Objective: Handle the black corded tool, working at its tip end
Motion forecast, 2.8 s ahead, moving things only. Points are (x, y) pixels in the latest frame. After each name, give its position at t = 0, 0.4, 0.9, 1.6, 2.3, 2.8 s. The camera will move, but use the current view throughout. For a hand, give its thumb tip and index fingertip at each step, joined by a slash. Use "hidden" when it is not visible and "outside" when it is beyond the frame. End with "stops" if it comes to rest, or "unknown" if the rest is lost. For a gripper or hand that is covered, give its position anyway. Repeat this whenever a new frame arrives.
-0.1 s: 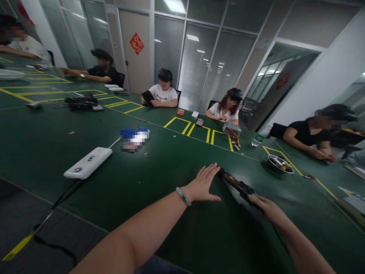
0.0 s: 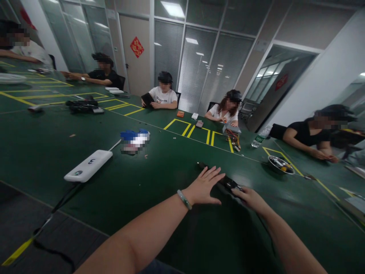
black corded electric screwdriver: (220, 178) (201, 172) (206, 177) (217, 183) (219, 184) (216, 183)
left hand: (222, 205)/(224, 174) (215, 185)/(216, 174) (219, 191)/(218, 182) (225, 194)/(230, 193) stops
right hand: (233, 190)/(234, 195) (219, 183)/(220, 172) (236, 212)/(235, 211) (235, 197)/(233, 196) (231, 196)/(232, 195) (230, 192)/(228, 188)

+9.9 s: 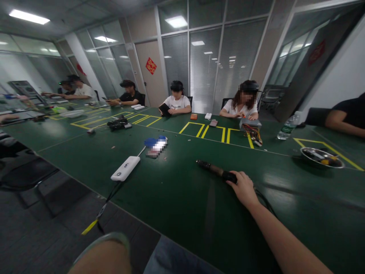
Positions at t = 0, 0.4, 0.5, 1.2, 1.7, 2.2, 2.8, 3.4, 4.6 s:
black corded electric screwdriver: (220, 171) (213, 172) (214, 172) (213, 171) (214, 172) (216, 173) (215, 173) (215, 173) (291, 190)
right hand: (230, 181)/(231, 173) (230, 184)/(232, 170) (238, 187)/(240, 176) (252, 202)/(252, 202) (259, 186)/(258, 186) (249, 188)/(247, 187) (245, 187)/(244, 188) (244, 185)/(243, 185) (343, 218)/(346, 222)

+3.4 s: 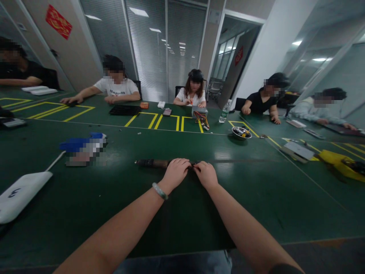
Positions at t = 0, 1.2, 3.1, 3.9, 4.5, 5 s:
black corded electric screwdriver: (167, 164) (226, 161) (279, 171) (279, 171) (274, 168) (254, 170)
left hand: (187, 169)/(192, 167) (176, 166)/(175, 157) (179, 175)/(186, 167) (184, 177)/(186, 166) stops
right hand: (195, 167)/(195, 168) (251, 170)/(252, 172) (161, 174)/(159, 170) (238, 168)/(246, 162) (280, 177)/(288, 178) (266, 184)/(270, 180)

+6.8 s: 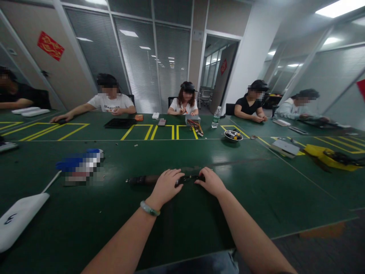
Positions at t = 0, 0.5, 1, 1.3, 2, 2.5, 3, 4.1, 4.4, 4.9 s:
right hand: (197, 182)/(200, 177) (201, 182)/(200, 182) (193, 181)/(192, 182) (191, 181)/(190, 181) (192, 181)/(192, 181) (190, 181)/(191, 182) (189, 182)/(191, 182) (189, 180)/(190, 180) stops

